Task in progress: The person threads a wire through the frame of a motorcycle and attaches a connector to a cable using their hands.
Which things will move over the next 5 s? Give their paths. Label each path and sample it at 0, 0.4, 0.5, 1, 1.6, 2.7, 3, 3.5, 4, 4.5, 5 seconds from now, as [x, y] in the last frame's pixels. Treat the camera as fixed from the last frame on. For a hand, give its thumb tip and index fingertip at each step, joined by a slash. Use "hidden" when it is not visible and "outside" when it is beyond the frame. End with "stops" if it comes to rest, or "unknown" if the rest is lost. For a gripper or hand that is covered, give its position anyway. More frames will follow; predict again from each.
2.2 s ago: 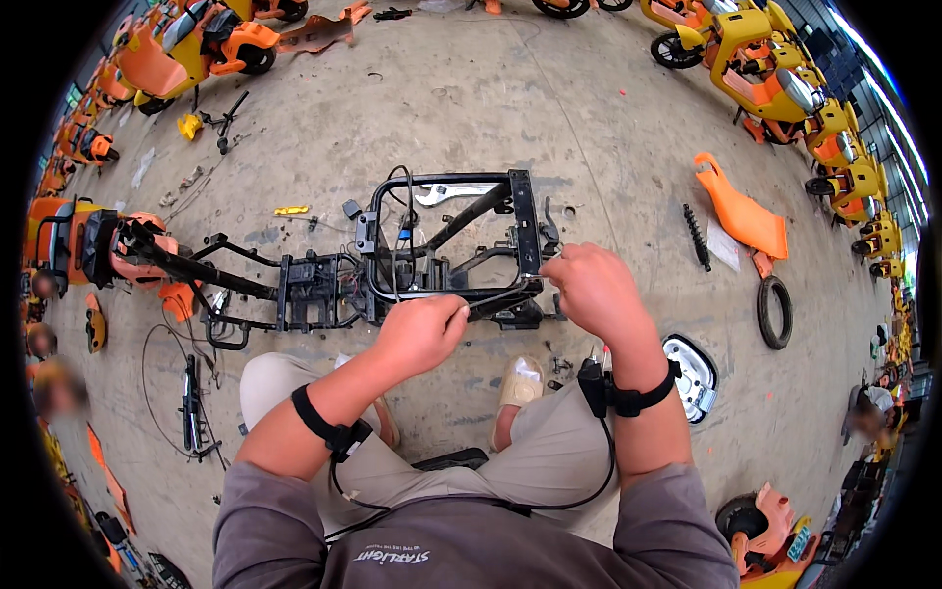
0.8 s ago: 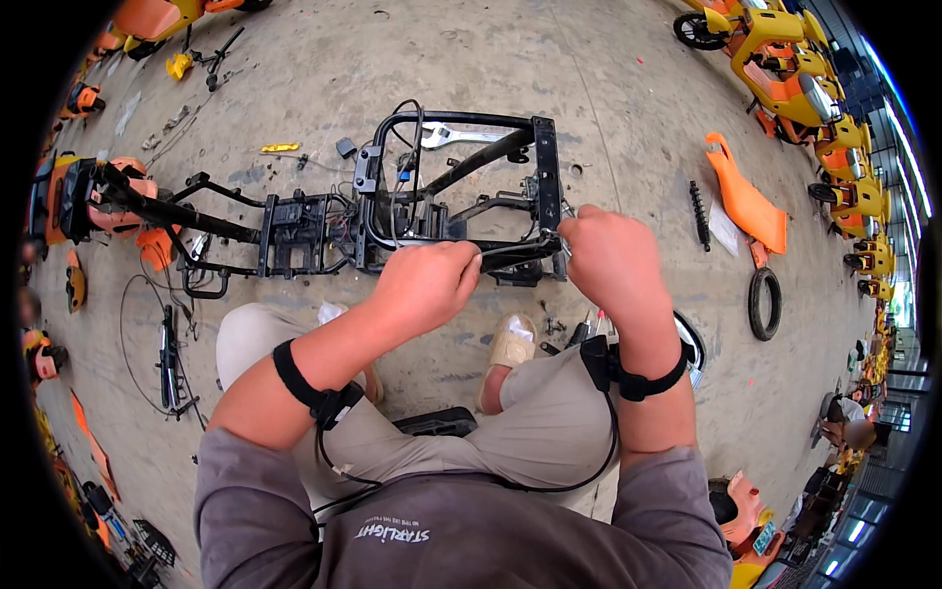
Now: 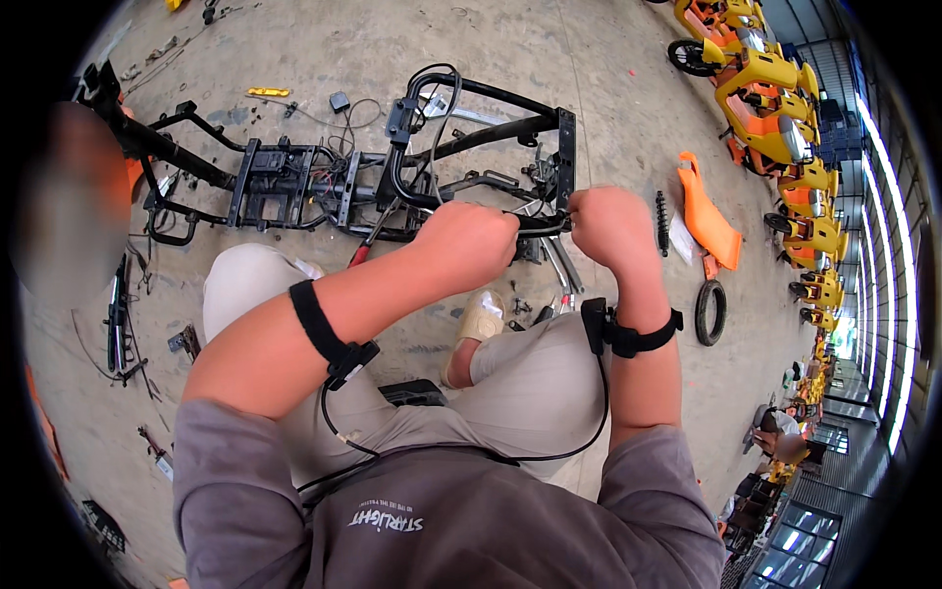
small open-end wrench: [575, 220] [575, 219] [571, 219] [628, 218] hidden hidden hidden hidden hidden hidden hidden
left hand: [508, 240]/[494, 242] [502, 237]/[491, 236] [501, 237]/[490, 236] [492, 214]/[482, 210] [446, 172]/[435, 165] [421, 169]/[408, 163] [422, 182]/[409, 175] [416, 186]/[404, 179] [405, 195]/[396, 188] [435, 206]/[429, 191] [452, 270]/[446, 261]
right hand: [587, 223]/[582, 219] [582, 223]/[581, 217] [579, 228]/[579, 219] [624, 223]/[618, 218] [405, 281]/[404, 298] [348, 354]/[356, 354] [388, 333]/[384, 341] [443, 311]/[435, 316] [422, 299]/[412, 300] [446, 314]/[438, 314] [436, 301]/[434, 308]

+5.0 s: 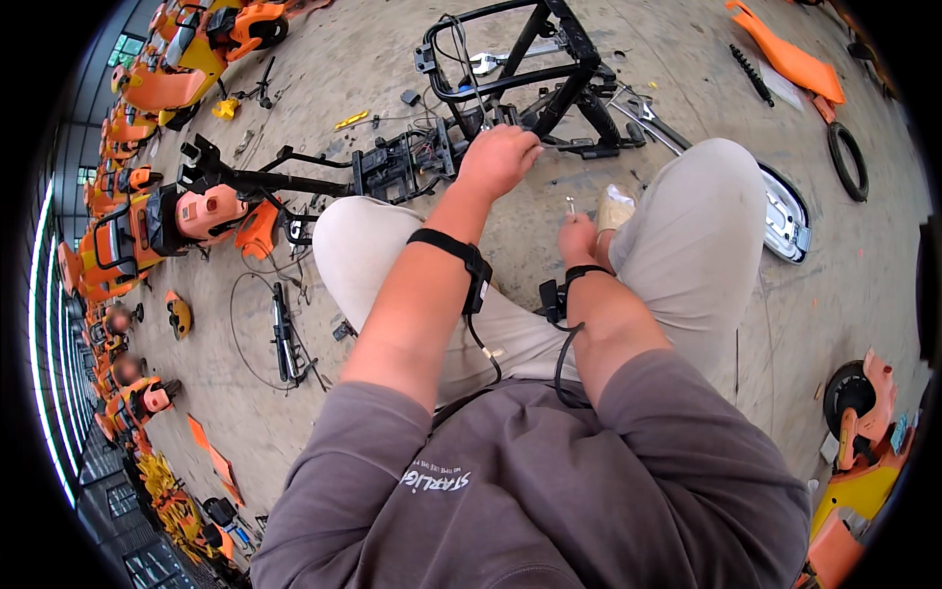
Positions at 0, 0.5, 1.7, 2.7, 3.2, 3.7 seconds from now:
small silver metal connector: [571, 208] [543, 209] [542, 178] [533, 170] [516, 143] [539, 142]
left hand: [535, 151]/[527, 147] [487, 200]/[488, 196] [486, 137]/[480, 136] [473, 89]/[472, 81] [501, 109]/[497, 103] [514, 101]/[518, 95]
right hand: [565, 213]/[569, 223] [538, 217]/[543, 223] [541, 200]/[546, 201] [552, 161]/[563, 163] [515, 142]/[534, 151] [512, 121]/[505, 137]

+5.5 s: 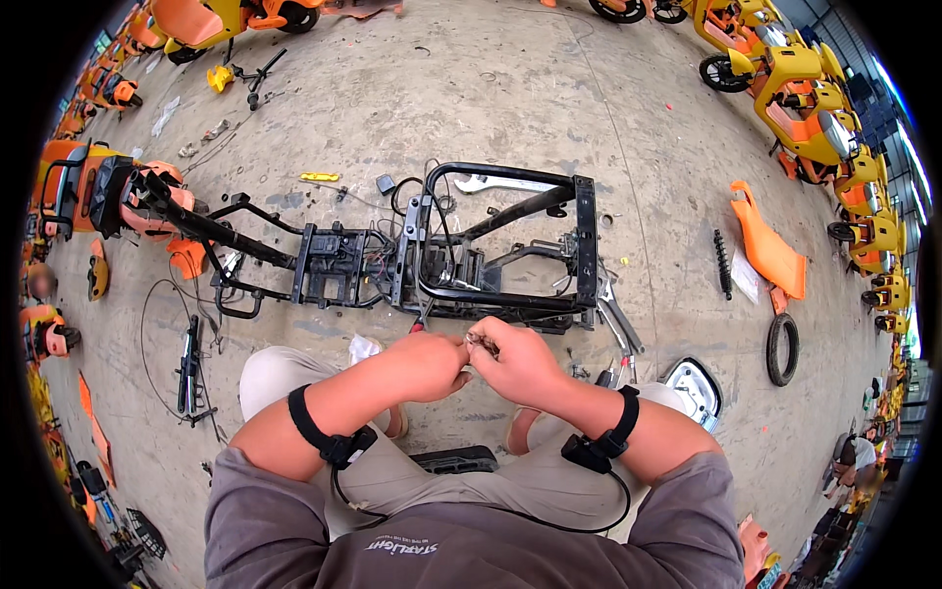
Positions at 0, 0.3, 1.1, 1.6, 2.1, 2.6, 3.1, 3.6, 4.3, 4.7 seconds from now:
small silver metal connector: [473, 340] [471, 341] [476, 329] [505, 301] [494, 328] [481, 330] stops
thin metal hex key: hidden hidden hidden [471, 289] [478, 347] [457, 363] stops
left hand: [464, 380]/[456, 364] [463, 380]/[454, 364] [477, 375]/[469, 358] [467, 301]/[468, 294] [490, 358]/[483, 351] [475, 361]/[473, 347] [482, 353]/[473, 345] [480, 353]/[473, 345] [478, 359]/[471, 348] [457, 371]/[464, 349]
right hand: [473, 349]/[476, 339] [472, 350]/[474, 341] [474, 337]/[474, 332] [496, 310]/[485, 301] [494, 343]/[479, 332] [490, 346]/[481, 334] [489, 351]/[485, 335] [488, 352]/[487, 341] [487, 367]/[487, 345] [467, 370]/[473, 331]

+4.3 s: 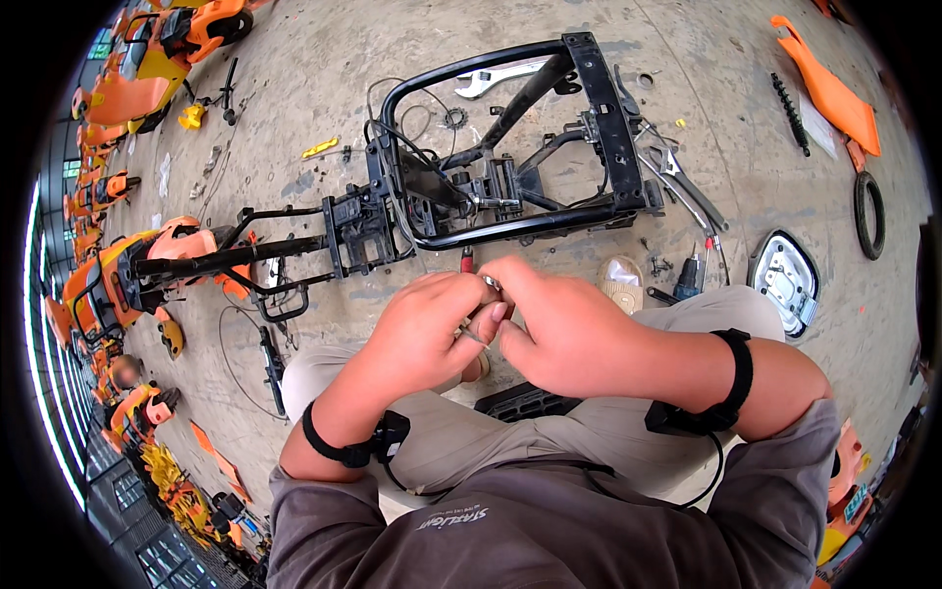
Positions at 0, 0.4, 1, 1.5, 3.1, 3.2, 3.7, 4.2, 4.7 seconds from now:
left hand: [499, 317]/[486, 306] [482, 333]/[479, 309] unknown
right hand: [510, 328]/[505, 297] [474, 349]/[485, 283] [478, 346]/[487, 288] [480, 346]/[488, 288] stops

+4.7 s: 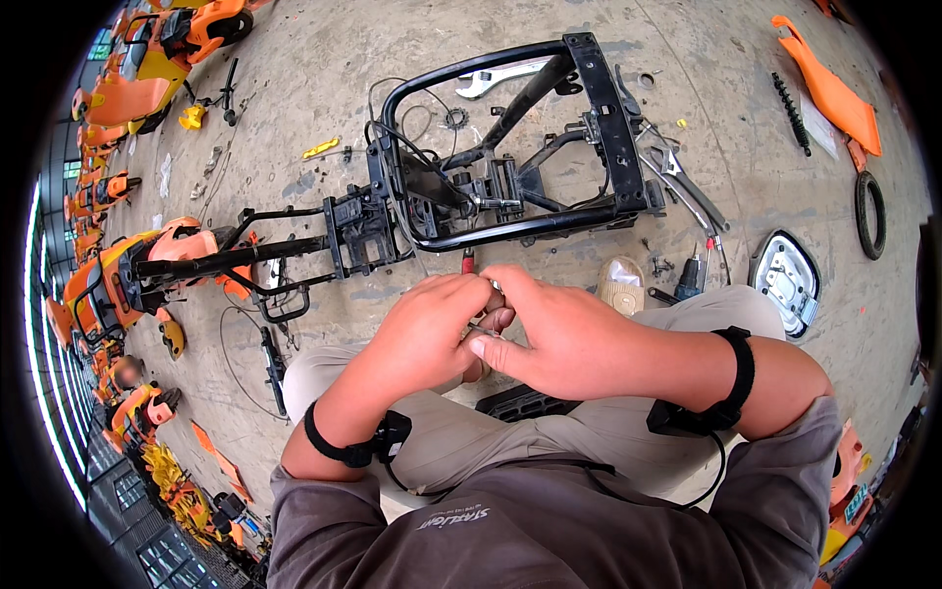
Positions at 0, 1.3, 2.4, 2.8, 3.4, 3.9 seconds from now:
small silver metal connector: [495, 286] [497, 273] [537, 181] [570, 167] [534, 195] [513, 202]
thin metal hex key: [481, 330] hidden hidden hidden hidden [484, 237]
left hand: [485, 338]/[484, 311] [494, 310]/[486, 293] [506, 265]/[506, 255] [520, 261]/[517, 242] [515, 247]/[506, 237] [496, 239]/[487, 222]
right hand: [484, 347]/[494, 294] [490, 301]/[488, 271] [522, 211]/[518, 186] [553, 178]/[549, 162] [520, 212]/[523, 191] [498, 223]/[495, 199]

